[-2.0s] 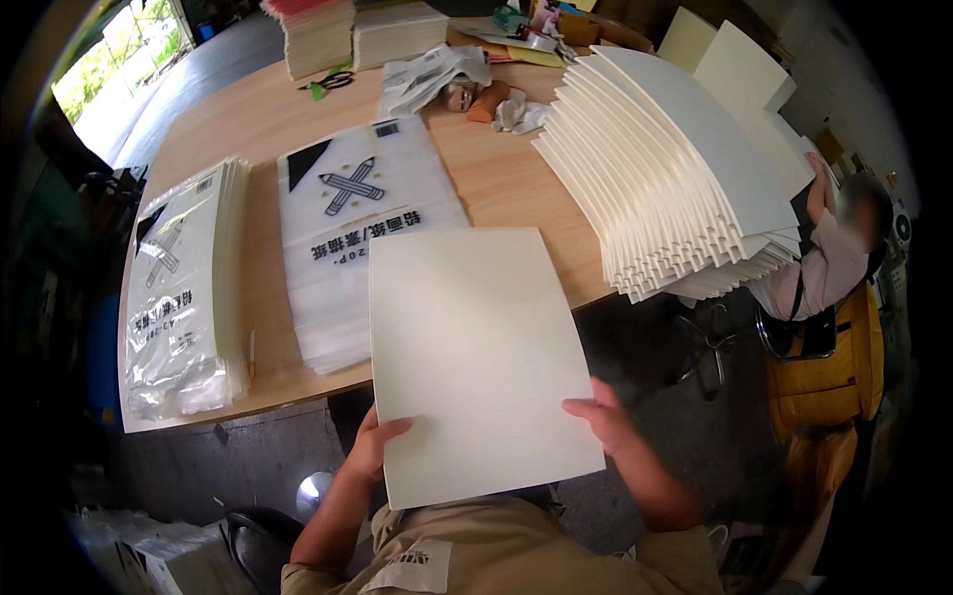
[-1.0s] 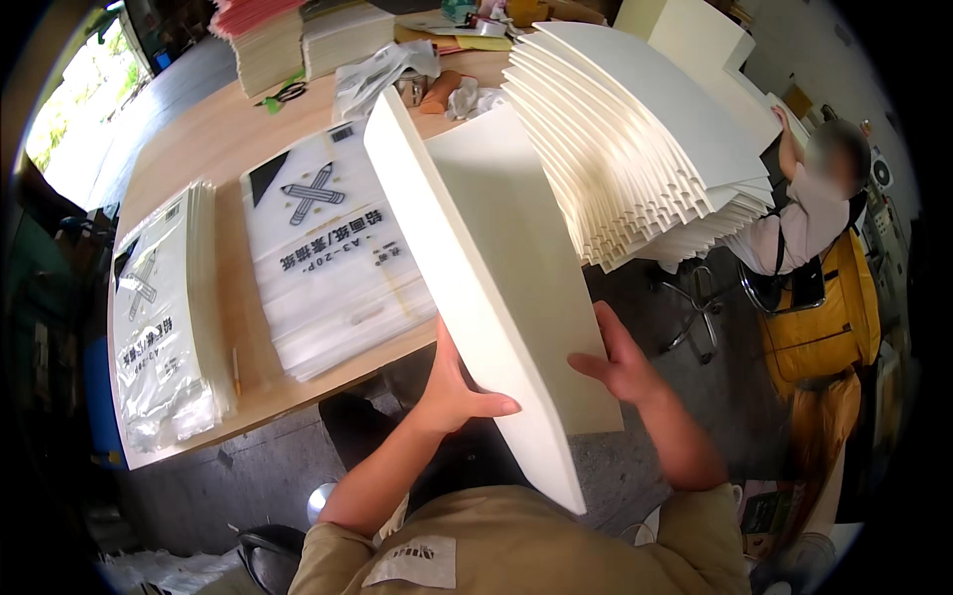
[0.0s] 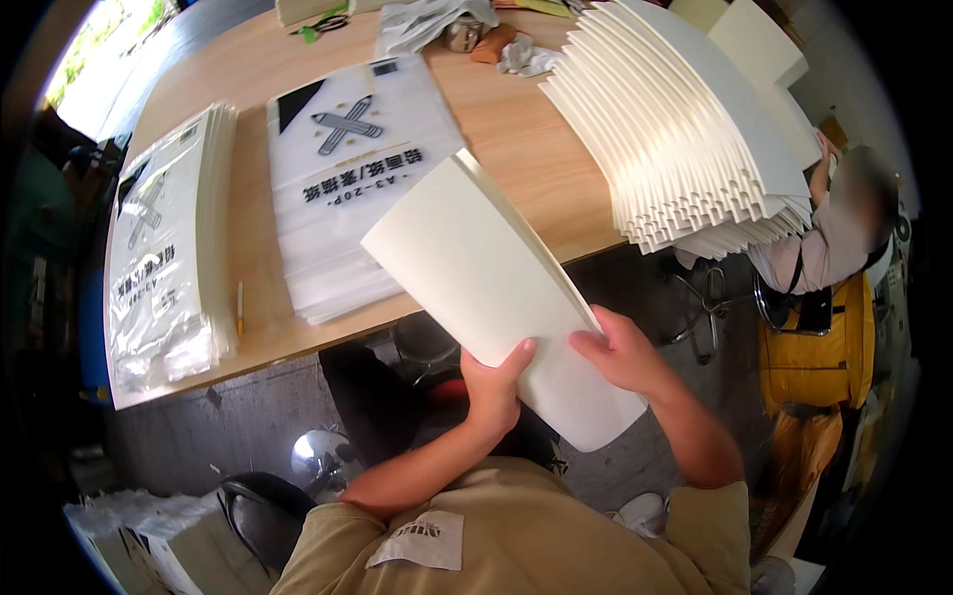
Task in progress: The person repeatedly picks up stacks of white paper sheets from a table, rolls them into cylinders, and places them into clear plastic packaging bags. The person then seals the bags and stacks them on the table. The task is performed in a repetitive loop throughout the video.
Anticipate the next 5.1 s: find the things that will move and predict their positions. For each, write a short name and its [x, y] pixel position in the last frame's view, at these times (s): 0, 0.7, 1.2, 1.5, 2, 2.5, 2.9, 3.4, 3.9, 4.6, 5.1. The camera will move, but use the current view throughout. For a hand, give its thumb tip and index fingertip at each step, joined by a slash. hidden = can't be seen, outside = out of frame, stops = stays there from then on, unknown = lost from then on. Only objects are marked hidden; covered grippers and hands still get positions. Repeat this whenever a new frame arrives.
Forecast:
stack of white paper sheets: [499, 297] [603, 297] [579, 302] [570, 307] [569, 304] [530, 294] [464, 265] [411, 226] [393, 222] [465, 233] [492, 246]
clear printed plastic bag: [362, 178] [362, 178] [369, 177] [372, 180] [373, 179] [380, 170] [343, 182] [327, 188] [323, 176] [358, 196] [362, 194]
left hand: [530, 340]/[499, 313] [372, 284]/[352, 244] [382, 285]/[370, 263] [375, 277]/[369, 275] [357, 263]/[355, 263] [364, 273]/[362, 252] [344, 248]/[337, 238] [364, 241]/[362, 232] [338, 218]/[328, 233] [355, 221]/[352, 213] [277, 174]/[280, 176]
right hand: [568, 339]/[567, 327] [635, 338]/[615, 332] [616, 334]/[599, 328] [614, 336]/[593, 331] [607, 332]/[587, 329] [565, 324]/[557, 334] [502, 281]/[473, 292] [444, 243]/[408, 256] [432, 251]/[411, 261] [499, 248]/[466, 253] [521, 256]/[493, 267]

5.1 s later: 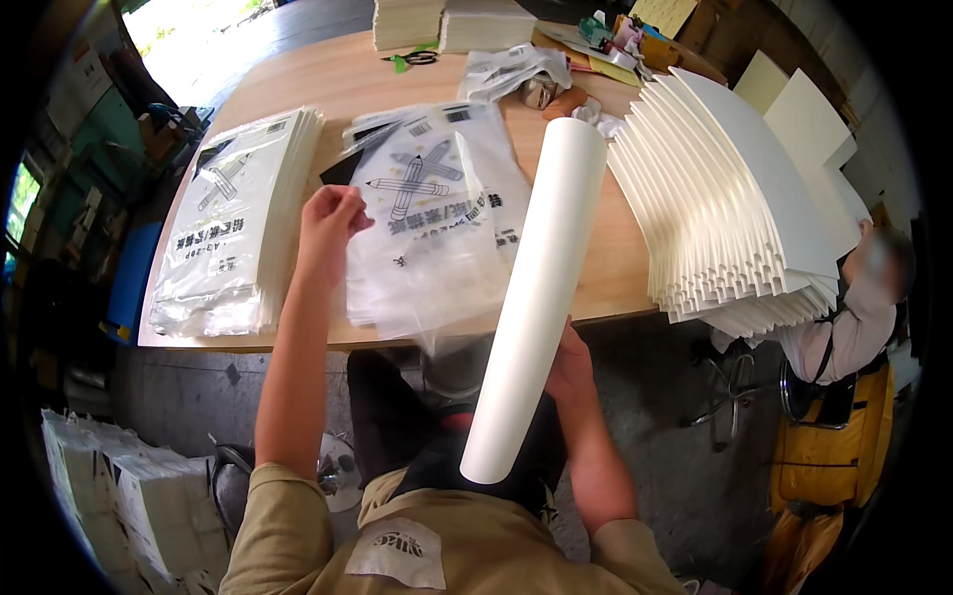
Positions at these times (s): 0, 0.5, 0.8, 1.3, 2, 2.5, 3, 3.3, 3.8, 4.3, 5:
stack of white paper sheets: [539, 297] [538, 297] [547, 308] [679, 309] [558, 364] [585, 374] [564, 348] [554, 340] [567, 363] [595, 291] [580, 244]
clear printed plastic bag: [432, 226] [435, 228] [438, 220] [447, 232] [447, 226] [507, 226] [543, 210] [537, 193] [526, 267] [509, 182] [614, 160]
left hand: [358, 189]/[360, 192] [413, 252]/[417, 239] [415, 232]/[426, 207] [486, 252]/[471, 253] [505, 253]/[503, 251] [551, 333]/[578, 303] [525, 382]/[474, 280] [502, 269]/[479, 221] [504, 400]/[508, 399] [593, 234]/[624, 172] [525, 361]/[494, 266]
right hand: [564, 312]/[537, 317] [565, 317]/[538, 325] [573, 321]/[547, 320] [671, 385]/[670, 378] [607, 429]/[622, 418] [614, 420]/[624, 417] [612, 379]/[604, 377] [601, 349]/[588, 352] [599, 373]/[596, 379] [607, 339]/[619, 336] [613, 294]/[608, 291]

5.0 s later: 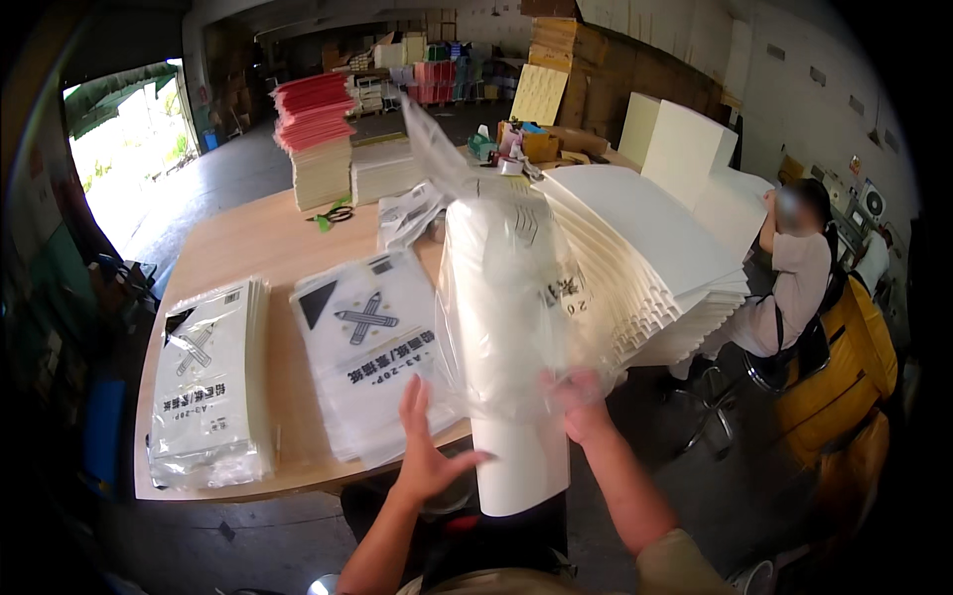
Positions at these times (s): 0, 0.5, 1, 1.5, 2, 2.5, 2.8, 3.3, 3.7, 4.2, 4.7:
stack of white paper sheets: [506, 350] [482, 353] [480, 350] [490, 336] [464, 348] [434, 359] [425, 363] [432, 369] [434, 372] [444, 383] [444, 388]
clear printed plastic bag: [514, 275] [488, 262] [489, 276] [500, 314] [476, 344] [437, 359] [428, 363] [432, 371] [434, 375] [444, 386] [444, 388]
left hand: [489, 449]/[442, 387] [440, 376]/[431, 365] [437, 405]/[415, 377] [419, 461]/[426, 444] [415, 463]/[414, 464] [461, 475]/[466, 474] [459, 474]/[461, 468] [447, 482]/[454, 468] [431, 477]/[398, 442] [397, 445]/[398, 447] [396, 460]/[396, 461]
right hand: [544, 378]/[540, 377] [526, 365]/[519, 360] [515, 360]/[510, 356] [522, 354]/[517, 352] [475, 337]/[493, 333] [423, 331]/[450, 319] [443, 345]/[464, 315] [427, 437]/[417, 396] [449, 441]/[436, 406] [476, 474]/[474, 475] [481, 463]/[477, 458]

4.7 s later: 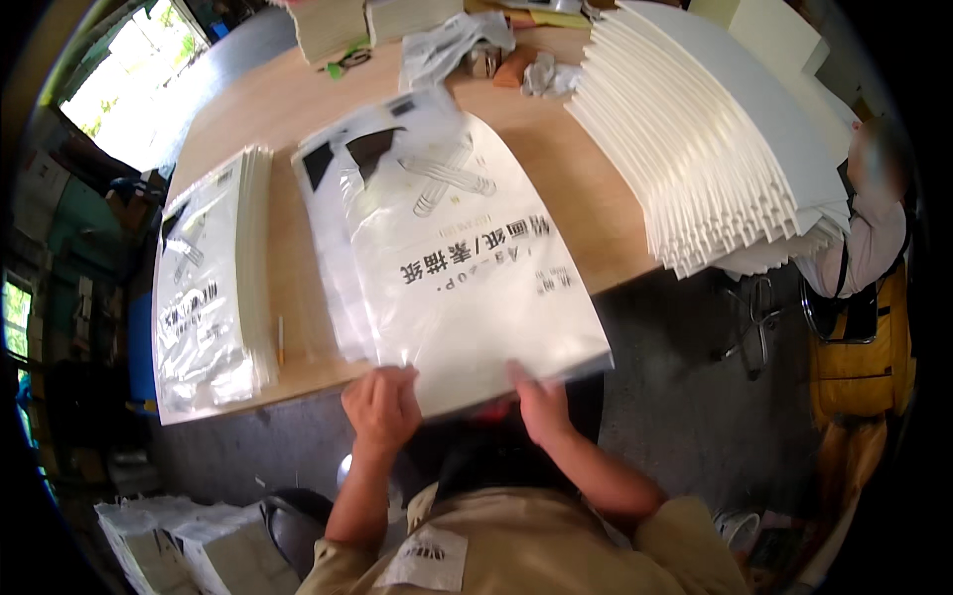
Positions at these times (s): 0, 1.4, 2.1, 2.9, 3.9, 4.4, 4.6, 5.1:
left hand: [405, 366]/[404, 369] [495, 353]/[491, 349] [490, 370]/[489, 358] [485, 399]/[500, 373] [488, 386]/[502, 366] [428, 374]/[425, 364] [436, 386]/[438, 389] [434, 417]/[431, 431]
right hand: [511, 368]/[506, 357] [531, 400]/[524, 394] [505, 376]/[495, 376] [532, 397]/[538, 399] [480, 339]/[468, 354] [483, 334]/[472, 331] [507, 347]/[499, 338] [511, 342]/[506, 327]

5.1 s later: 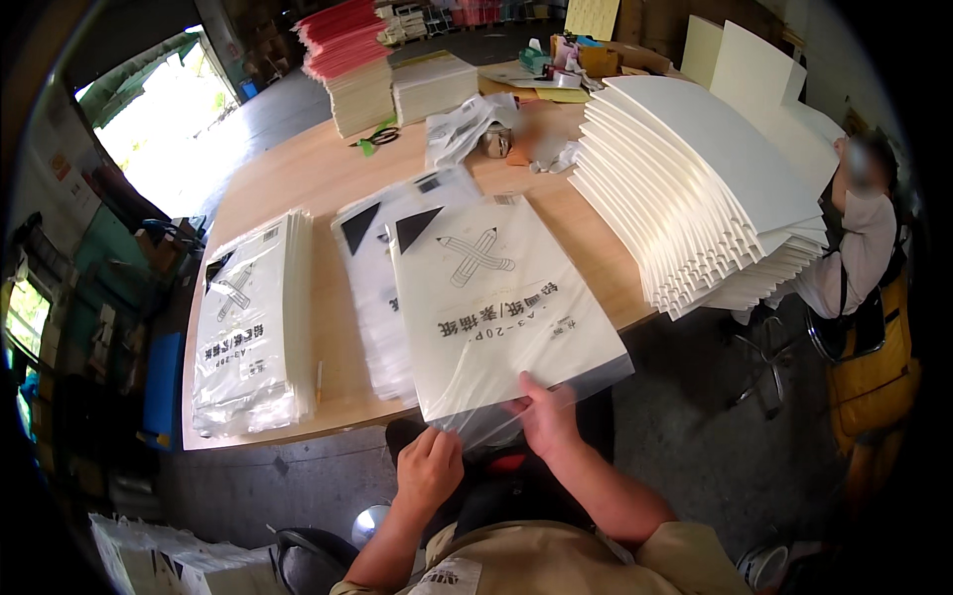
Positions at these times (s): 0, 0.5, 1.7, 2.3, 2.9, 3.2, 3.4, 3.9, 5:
stack of white paper sheets: [499, 305] [508, 296] [514, 310] [507, 302] [252, 264] [244, 318] [247, 312] [247, 309] [260, 311]
clear printed plastic bag: [502, 317] [515, 309] [518, 324] [518, 322] [277, 276] [253, 330] [255, 326] [243, 324] [258, 323]
left hand: [455, 436]/[451, 447] [531, 446]/[537, 427] [487, 424]/[488, 422] [471, 476]/[477, 431] [229, 355]/[219, 333] [204, 377]/[194, 361] [208, 373]/[196, 355] [207, 358]/[198, 358] [510, 380]/[518, 356]
right hand: [523, 375]/[520, 364] [539, 371]/[533, 374] [538, 381]/[535, 367] [548, 387]/[544, 370] [320, 395]/[312, 370] [314, 415]/[307, 390] [289, 370]/[303, 330] [261, 395]/[293, 343] [766, 226]/[766, 217]

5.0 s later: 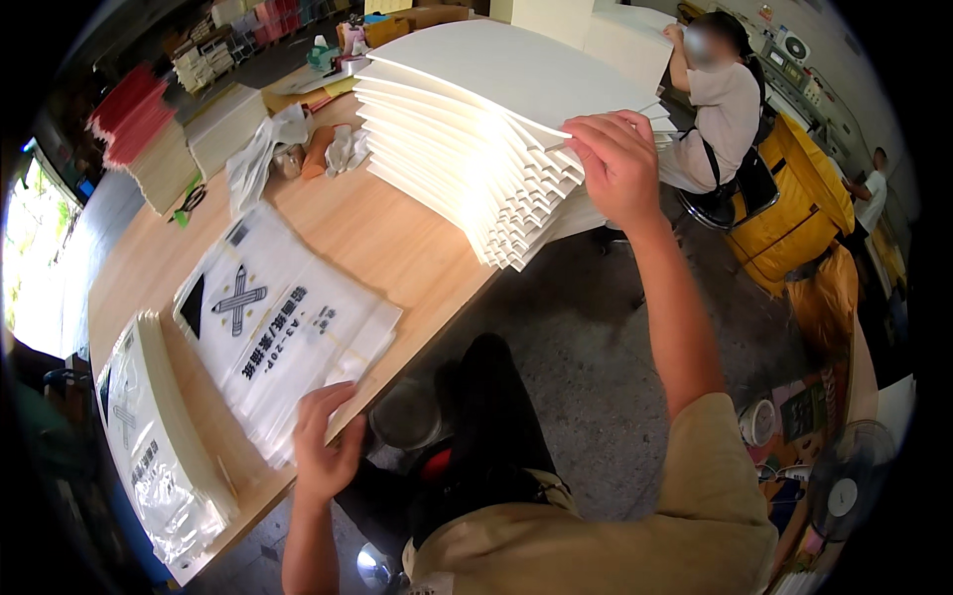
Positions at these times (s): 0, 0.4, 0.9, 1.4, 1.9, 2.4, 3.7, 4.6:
stack of white paper sheets: [514, 71] [518, 86] [508, 95] stops
left hand: [358, 417]/[352, 391] [495, 336]/[488, 301] [317, 411]/[290, 386] [353, 431]/[318, 396] [332, 411]/[325, 410] [331, 405]/[305, 409] [303, 381]/[305, 372] [281, 404]/[275, 396]
right hand: [575, 140]/[571, 130] [588, 167]/[584, 158] [372, 391]/[353, 348] [367, 409]/[347, 370] [370, 397]/[350, 364] [336, 400]/[338, 392] [329, 405]/[315, 389] [278, 357]/[260, 330]

